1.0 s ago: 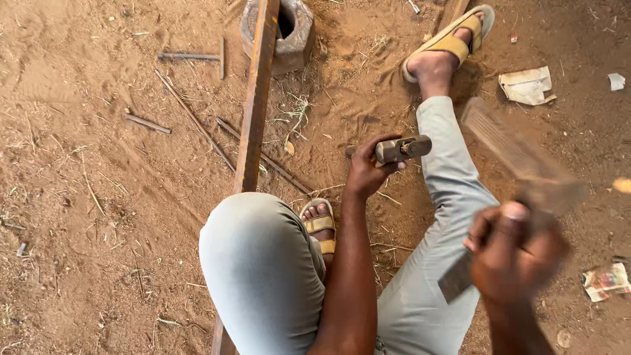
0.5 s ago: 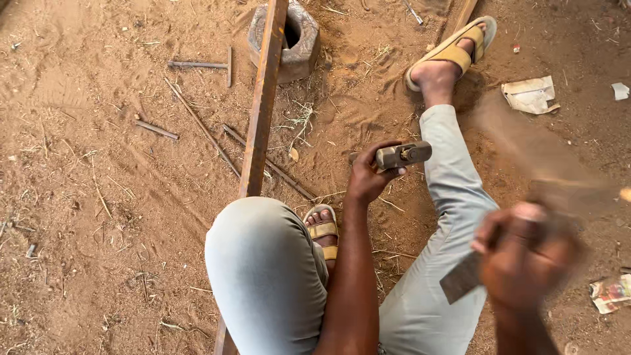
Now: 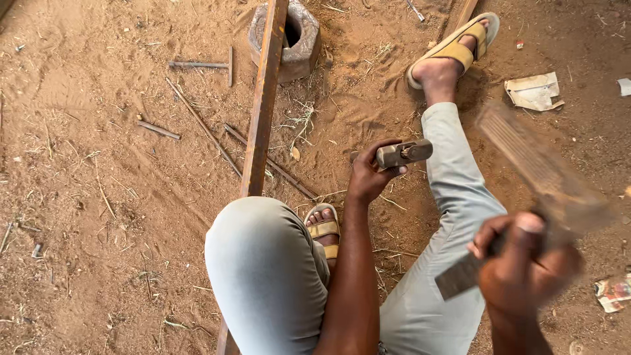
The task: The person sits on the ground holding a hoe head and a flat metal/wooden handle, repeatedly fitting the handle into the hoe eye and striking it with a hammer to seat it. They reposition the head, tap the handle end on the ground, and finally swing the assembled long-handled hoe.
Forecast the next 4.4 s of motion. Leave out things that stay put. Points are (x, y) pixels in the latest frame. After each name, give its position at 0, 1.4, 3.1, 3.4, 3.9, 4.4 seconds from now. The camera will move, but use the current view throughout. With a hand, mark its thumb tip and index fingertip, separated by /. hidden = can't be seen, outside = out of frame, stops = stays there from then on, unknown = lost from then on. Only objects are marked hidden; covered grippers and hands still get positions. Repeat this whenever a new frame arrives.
small sledgehammer with wooden handle: (394, 155) (489, 114) hidden outside outside outside
flat rusty L-shaped metal tool: (545, 197) outside hidden hidden hidden hidden
left hand: (407, 172)/(399, 142) (377, 173)/(385, 71) unknown
right hand: (518, 207)/(489, 228) (529, 118)/(486, 80) (401, 184)/(398, 175) (398, 183)/(395, 174) stops

